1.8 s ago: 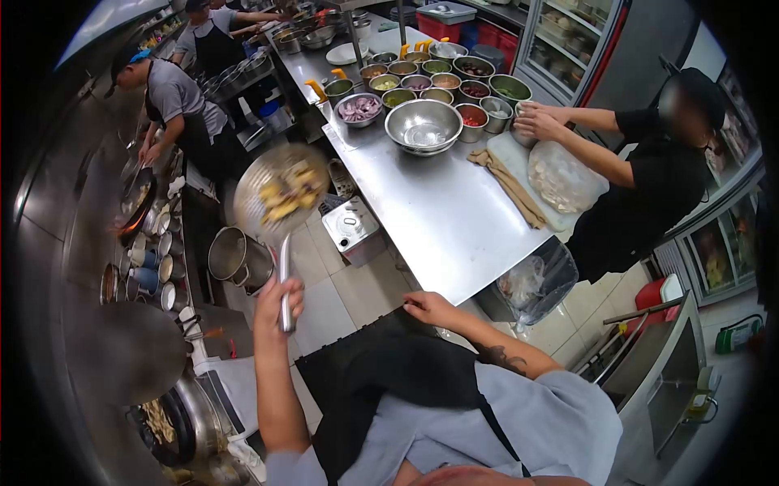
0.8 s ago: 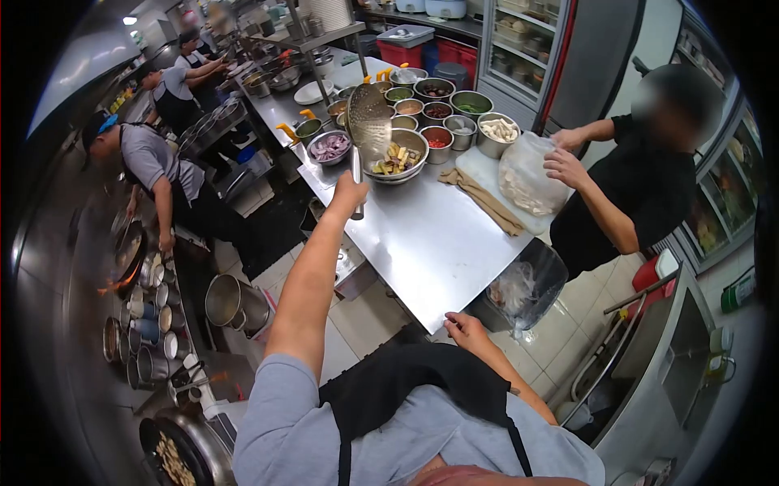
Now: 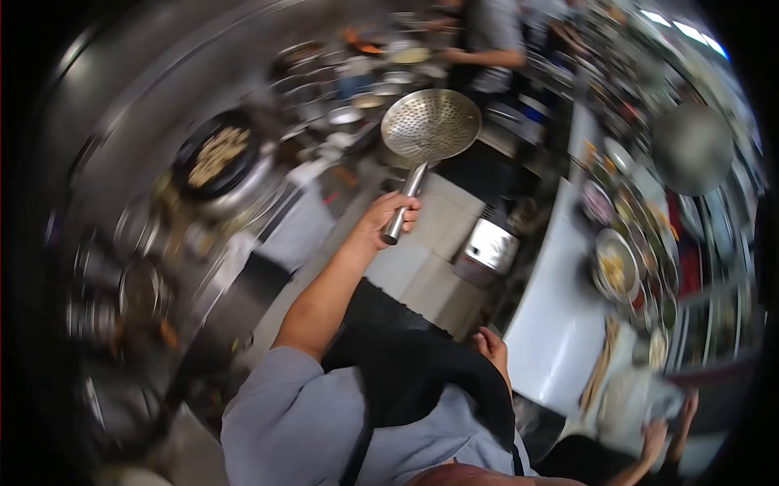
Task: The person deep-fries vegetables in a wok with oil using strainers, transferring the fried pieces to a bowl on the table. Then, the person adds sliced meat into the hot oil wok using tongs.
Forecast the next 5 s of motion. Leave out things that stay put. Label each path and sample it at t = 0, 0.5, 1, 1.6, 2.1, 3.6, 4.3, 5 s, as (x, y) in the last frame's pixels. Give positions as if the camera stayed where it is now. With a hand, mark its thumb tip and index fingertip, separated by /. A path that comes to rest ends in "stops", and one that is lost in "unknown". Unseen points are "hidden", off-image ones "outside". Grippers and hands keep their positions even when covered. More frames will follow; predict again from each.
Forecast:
perforated steel skimmer: (430, 128) (198, 225) (198, 239) stops
long steel ladle with wooden grip: hidden (318, 153) (318, 153) (318, 153) (318, 153) (294, 110) (144, 182) (135, 220)
left hand: (412, 201)/(412, 199) (207, 255)/(210, 257) (217, 269)/(219, 270) (264, 337)/(267, 341) (312, 404)/(314, 407) (245, 338)/(248, 339) (271, 392)/(275, 392) (294, 421)/(297, 420)
right hand: (479, 335)/(480, 329) (383, 285)/(385, 277) (367, 291)/(371, 283) (383, 239)/(383, 232) (265, 251)/(260, 249) (324, 138)/(328, 138) (167, 202)/(169, 200) (133, 218)/(134, 221)

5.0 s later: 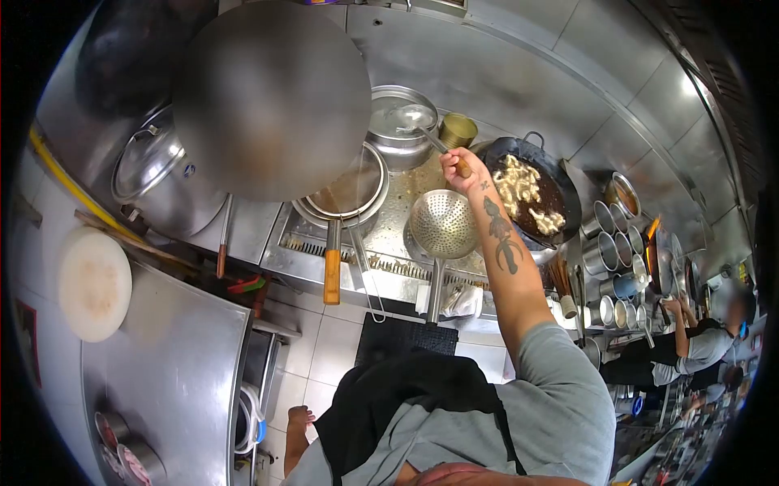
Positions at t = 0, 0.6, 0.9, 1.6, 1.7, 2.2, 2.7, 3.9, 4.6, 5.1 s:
long steel ladle with wooden grip: (433, 139) (472, 142) (470, 129) (433, 140) (446, 140) (487, 152) (443, 133) (493, 173) (562, 284) (622, 331)
left hand: (306, 406)/(309, 408) (305, 395)/(307, 396) (306, 394)/(308, 395) (307, 406)/(309, 406) (307, 400)/(310, 400) (311, 386)/(313, 385) (310, 399)/(309, 400) (313, 384)/(314, 387) (344, 383)/(345, 385) (388, 403)/(388, 405)
right hand: (451, 151)/(449, 155) (479, 165)/(480, 168) (472, 168)/(473, 172) (460, 153)/(451, 156) (473, 158)/(461, 160) (495, 184)/(496, 186) (445, 171)/(448, 172) (499, 215)/(499, 215) (563, 332)/(564, 310) (591, 376)/(599, 362)

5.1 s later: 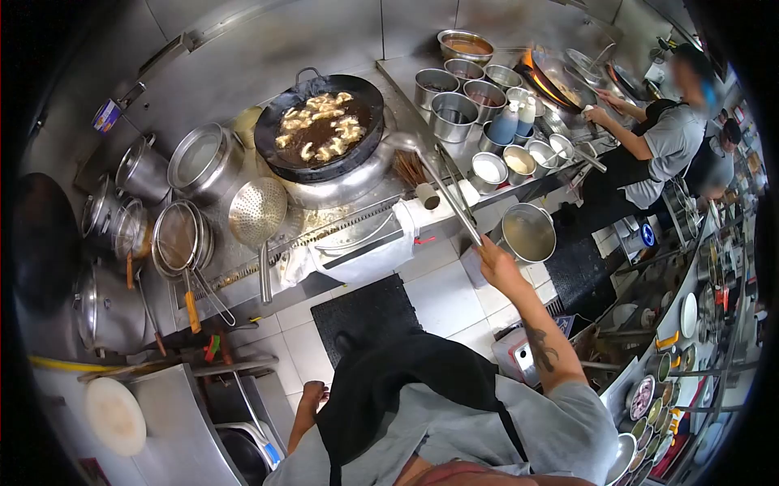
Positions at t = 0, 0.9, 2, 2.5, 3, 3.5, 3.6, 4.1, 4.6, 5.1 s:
long steel ladle with wooden grip: (443, 191) (335, 221) stops
fine mesh skimmer with wire handle: (178, 237) (178, 237) (212, 150) (335, 67) (358, 80) (327, 108) (322, 106) (290, 103) (355, 102) (323, 134)
pale golden fried pieces: (319, 125) (319, 125) (319, 125) (319, 125) (319, 125) (299, 131) (293, 131) (273, 152) stops
left hand: (322, 383)/(324, 384) (303, 408)/(306, 410) (301, 413)/(306, 414) (309, 411)/(313, 414) (301, 403)/(306, 406) (312, 412)/(315, 416) (313, 413)/(315, 417) (310, 408)/(309, 411) stops
right hand: (483, 261)/(482, 238) (306, 237)/(302, 220) (232, 188)/(235, 184) (349, 124)/(346, 128) (367, 132)/(366, 132) (339, 142)/(337, 146) (333, 140)/(332, 144) (330, 141)/(329, 143) (395, 144)/(392, 147) (353, 167)/(350, 171)

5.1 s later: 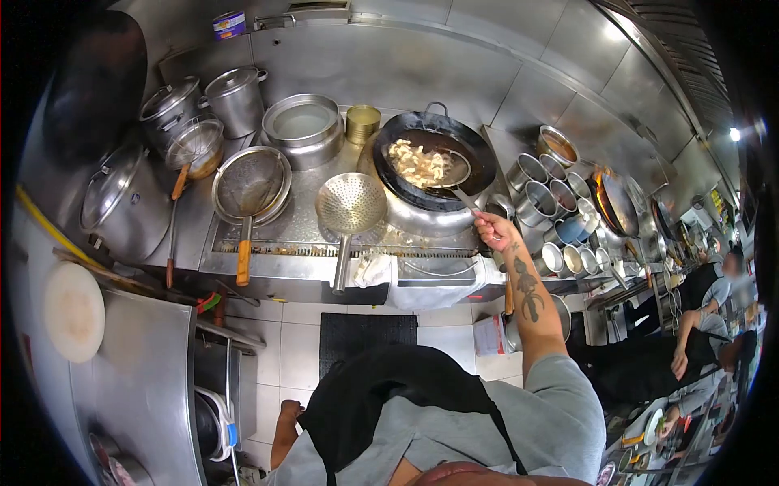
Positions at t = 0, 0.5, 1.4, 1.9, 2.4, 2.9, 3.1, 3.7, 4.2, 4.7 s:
fine mesh skimmer with wire handle: (443, 169) (443, 164) (414, 155) (374, 168) (444, 136) (474, 151) (459, 150) (439, 123) (479, 158) (438, 166)
pale golden fried pieces: (420, 164) (418, 156) (399, 153) (350, 207) stops
left hand: (303, 402)/(304, 405) (298, 415)/(299, 418) (299, 409)/(300, 410) (293, 415)/(292, 416) (296, 403)/(298, 406) (307, 414)/(298, 416) (308, 415)/(300, 418) (310, 411)/(301, 413) stops
right hand: (480, 213)/(476, 215) (477, 214)/(472, 213) (467, 244)/(460, 239) (417, 270)/(413, 263) (468, 207)/(463, 206) (482, 199)/(478, 199) (473, 190)/(469, 189) (478, 181)/(474, 182) (509, 216)/(503, 216) (470, 214)/(465, 213)

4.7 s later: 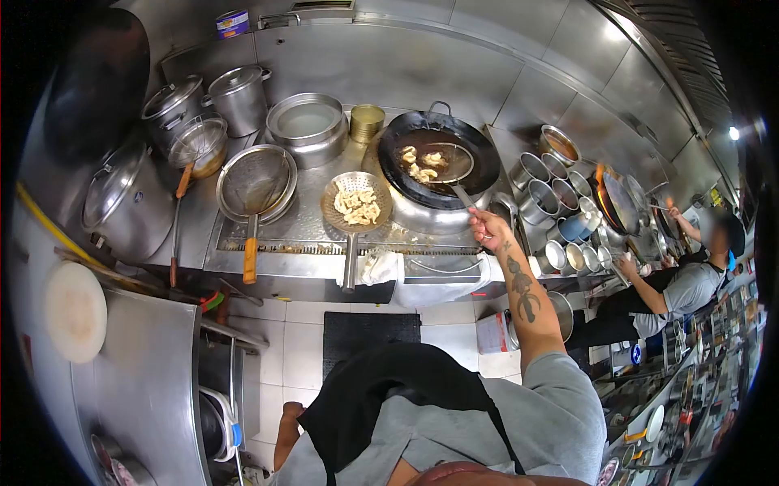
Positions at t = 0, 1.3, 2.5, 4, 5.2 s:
fine mesh skimmer with wire handle: (444, 164) (434, 161) (390, 158) (456, 169) (498, 139)
right hand: (477, 211)/(471, 211) (477, 210)/(471, 208) (439, 248)/(433, 243) (511, 217)/(505, 217) (520, 194)/(516, 193)

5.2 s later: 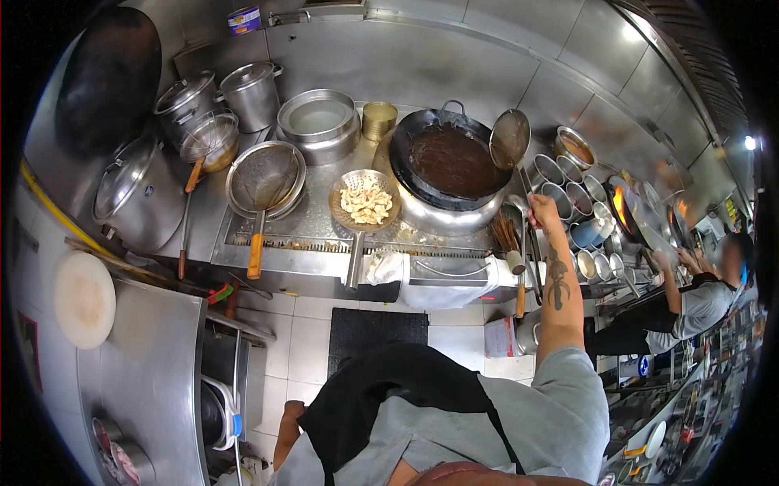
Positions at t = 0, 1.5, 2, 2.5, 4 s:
fine mesh skimmer with wire handle: (509, 140) (434, 148) (512, 144) (483, 168) (384, 81)
left hand: (309, 409)/(302, 409) (303, 399)/(307, 400) (304, 406)/(305, 409) (305, 398)/(308, 400) (278, 405)/(282, 405)
right hand: (531, 198)/(527, 197) (490, 212)/(484, 208) (535, 206)/(532, 205) (536, 220)/(531, 221) (400, 169)/(399, 164)

